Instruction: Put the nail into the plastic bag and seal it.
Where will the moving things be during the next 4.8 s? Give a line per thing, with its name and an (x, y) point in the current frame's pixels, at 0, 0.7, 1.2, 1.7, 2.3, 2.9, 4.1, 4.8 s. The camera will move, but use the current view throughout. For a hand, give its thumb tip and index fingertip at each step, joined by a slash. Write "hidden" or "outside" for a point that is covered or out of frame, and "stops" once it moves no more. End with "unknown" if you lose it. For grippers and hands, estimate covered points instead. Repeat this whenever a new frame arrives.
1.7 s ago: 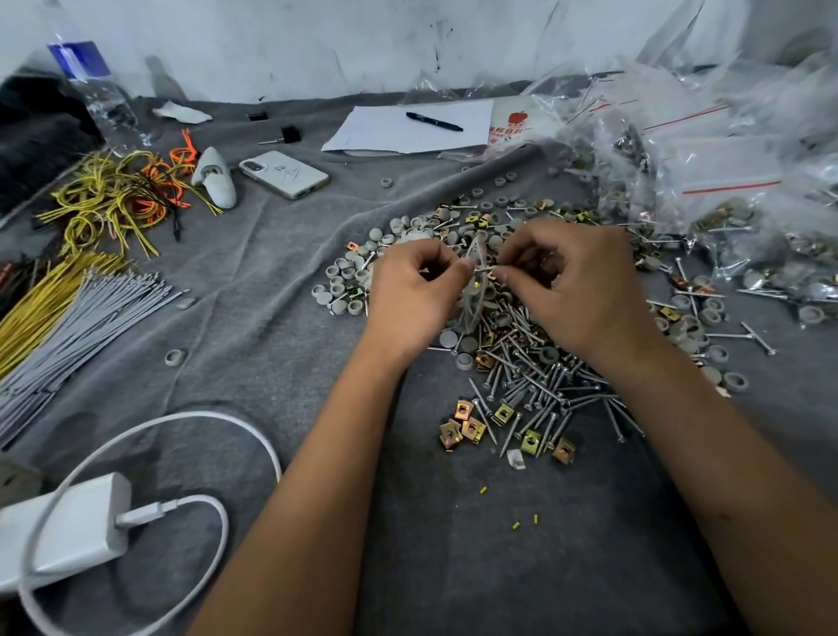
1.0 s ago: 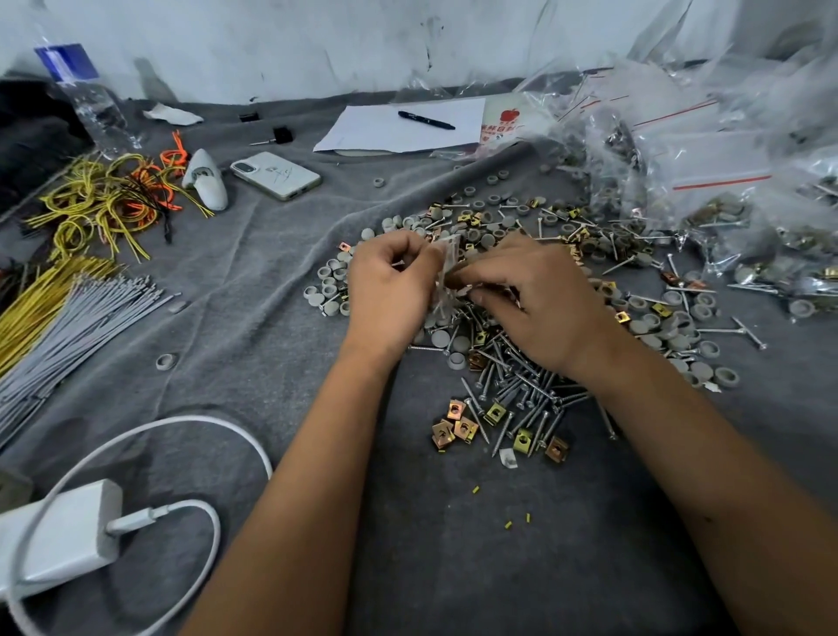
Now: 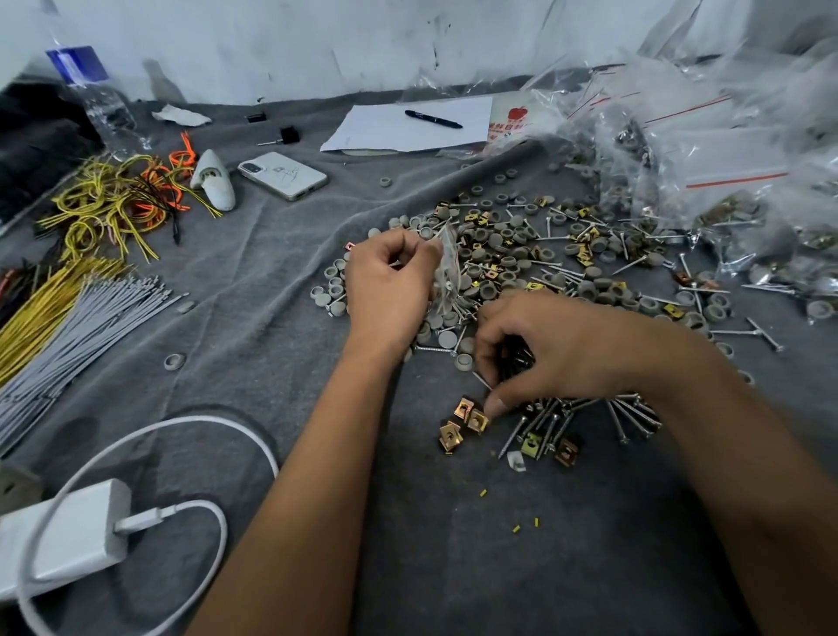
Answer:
small clear zip bag: (444, 275) (450, 280) (466, 283) (467, 284) (454, 285) (373, 246) (461, 300) (466, 305)
silver nail: hidden (469, 318) (486, 265) (477, 271) hidden hidden hidden hidden
left hand: (432, 243)/(432, 274) (443, 245)/(436, 276) (464, 261)/(460, 285) (464, 256)/(463, 285) (442, 249)/(442, 280) (347, 219)/(352, 242) (460, 261)/(458, 283) (465, 261)/(464, 283)
right hand: (478, 415)/(486, 388) (473, 317)/(473, 316) (498, 258)/(506, 247) (488, 278)/(480, 264) (478, 288)/(470, 269) (468, 371)/(484, 373) (491, 289)/(490, 274) (494, 294)/(483, 281)

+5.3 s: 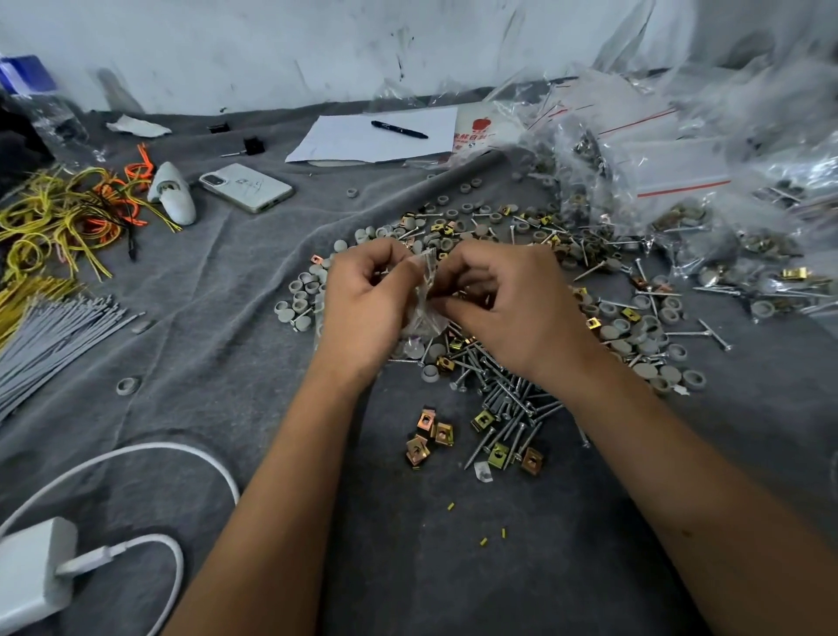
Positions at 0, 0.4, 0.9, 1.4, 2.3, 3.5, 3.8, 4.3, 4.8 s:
small clear zip bag: (420, 307) (419, 306) (424, 302) (454, 314) (467, 324) (460, 321) (449, 303) (449, 299) (460, 301)
silver nail: hidden (592, 270) (592, 270) (593, 271) (495, 268) hidden hidden hidden hidden
silver nail: hidden hidden hidden hidden hidden (602, 270) (602, 270) (592, 273) (584, 276)
left hand: (419, 258)/(413, 289) (414, 257)/(409, 288) (407, 260)/(403, 295) (450, 273)/(445, 301) (463, 274)/(459, 301) (457, 275)/(454, 301) (433, 262)/(437, 296) (418, 257)/(428, 284) (438, 265)/(436, 299)
right hand: (431, 305)/(437, 288) (427, 299)/(430, 287) (437, 266)/(450, 299) (600, 292)/(601, 288) (493, 285)/(497, 265) (467, 320)/(456, 311) (470, 326)/(450, 309) (483, 312)/(486, 301) (593, 277)/(585, 268)

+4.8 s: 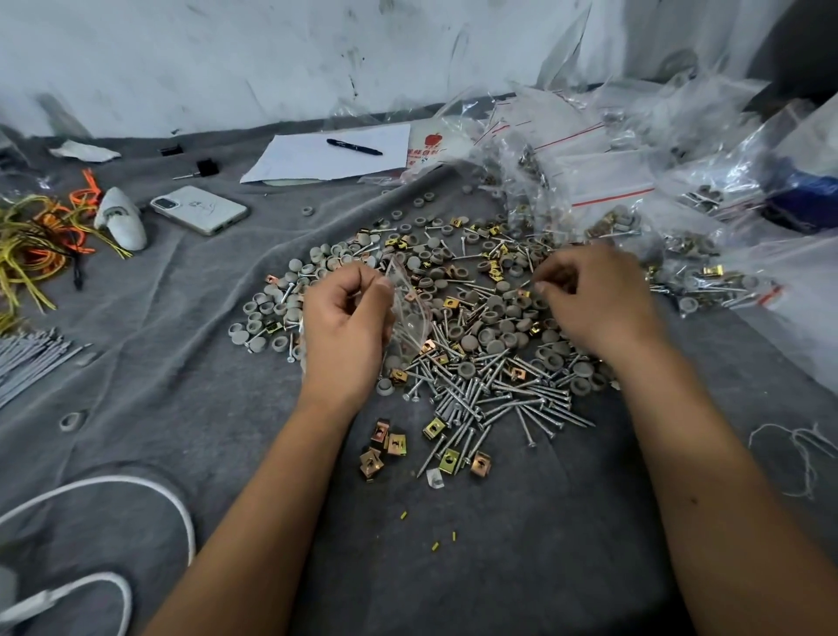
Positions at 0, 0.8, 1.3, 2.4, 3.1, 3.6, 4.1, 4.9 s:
small clear zip bag: (407, 315) (408, 318) (407, 317) (403, 314) (398, 307) (385, 304) (384, 307) (368, 302)
copper square clip nut: (428, 346) (428, 346) (428, 346) (428, 346) (428, 346) hidden hidden (406, 330)
left hand: (384, 280)/(384, 314) (391, 279)/(386, 312) (390, 277)/(385, 312) (392, 279)/(389, 310) (371, 286)/(361, 313) (360, 282)/(357, 311) (360, 282)/(359, 307) (346, 276)/(342, 302)
right hand: (537, 283)/(529, 275) (492, 286)/(494, 280) (472, 309)/(454, 303) (431, 283)/(426, 281) (436, 289)/(436, 282) (432, 376)/(441, 365) (436, 343)/(447, 339) (407, 336)/(405, 310)

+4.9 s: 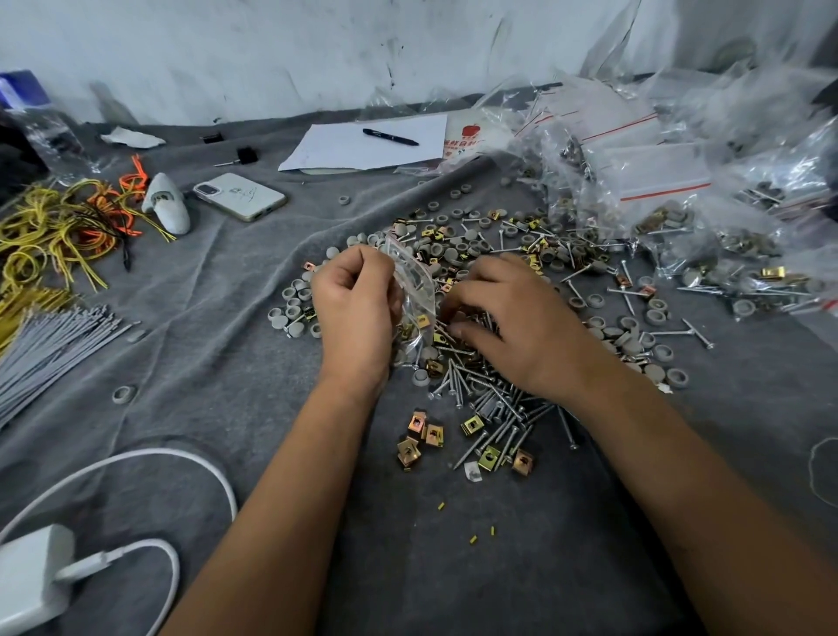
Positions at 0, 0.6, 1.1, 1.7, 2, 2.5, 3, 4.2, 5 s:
small clear zip bag: (411, 291) (435, 309) (435, 304) (407, 295) (406, 294) (420, 304) (444, 316) (432, 310) (413, 294)
copper square clip nut: hidden (471, 344) (471, 344) (464, 325) (460, 316) (454, 302) (454, 285) (446, 285) hidden
left hand: (389, 264)/(386, 289) (417, 275)/(418, 301) (413, 274)/(411, 302) (384, 263)/(375, 292) (383, 263)/(377, 290) (396, 269)/(399, 296) (433, 282)/(427, 304) (411, 270)/(409, 301) (397, 258)/(392, 276)
right hand: (446, 327)/(444, 301) (481, 272)/(474, 263) (477, 289)/(479, 299) (454, 321)/(440, 307) (440, 324)/(439, 305) (454, 297)/(458, 294) (462, 300)/(458, 280) (465, 290)/(452, 269) (461, 339)/(453, 312)

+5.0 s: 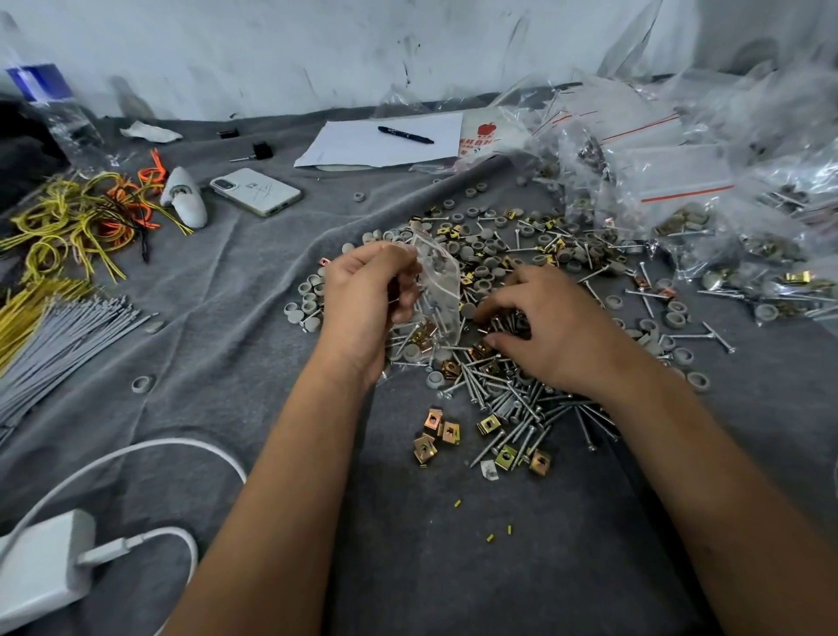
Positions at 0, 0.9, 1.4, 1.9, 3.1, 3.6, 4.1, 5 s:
small clear zip bag: (432, 291) (466, 316) (455, 304) (419, 293) (467, 305) (451, 270) (479, 232) (471, 299)
left hand: (416, 255)/(412, 272) (463, 277)/(465, 302) (442, 265)/(444, 286) (402, 253)/(392, 269) (453, 265)/(451, 291) (377, 235)/(394, 243) (458, 254)/(471, 253) (404, 236)/(425, 257)
right hand: (477, 337)/(469, 310) (498, 273)/(494, 264) (492, 275)/(481, 258) (508, 292)/(506, 269) (486, 274)/(489, 265) (513, 241)/(502, 238) (529, 151)/(522, 129) (496, 287)/(492, 297)

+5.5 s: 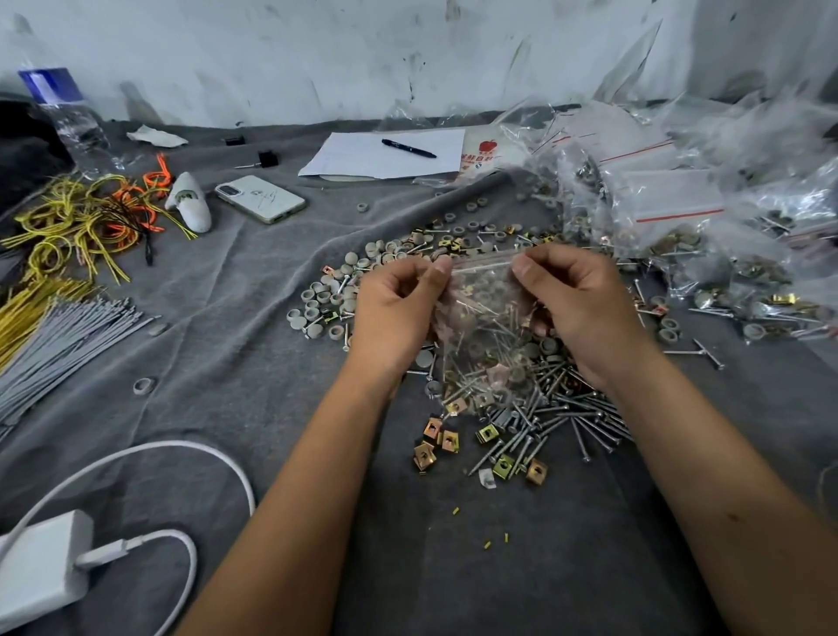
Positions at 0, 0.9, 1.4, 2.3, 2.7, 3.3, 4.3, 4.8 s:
small clear zip bag: (482, 330) (469, 354) (471, 349) (481, 331) (483, 331) (482, 328) (471, 263) (733, 226)
left hand: (441, 265)/(446, 291) (470, 296)/(464, 294) (475, 294)/(468, 296) (452, 284)/(451, 285) (442, 281)/(440, 282) (437, 279)/(433, 282) (454, 260)/(428, 238) (679, 227)/(635, 154)
right hand: (515, 265)/(507, 278) (484, 289)/(479, 280) (493, 283)/(490, 282) (517, 264)/(512, 270) (523, 259)/(518, 266) (524, 255)/(516, 266) (504, 268)/(500, 286) (710, 196)/(723, 202)

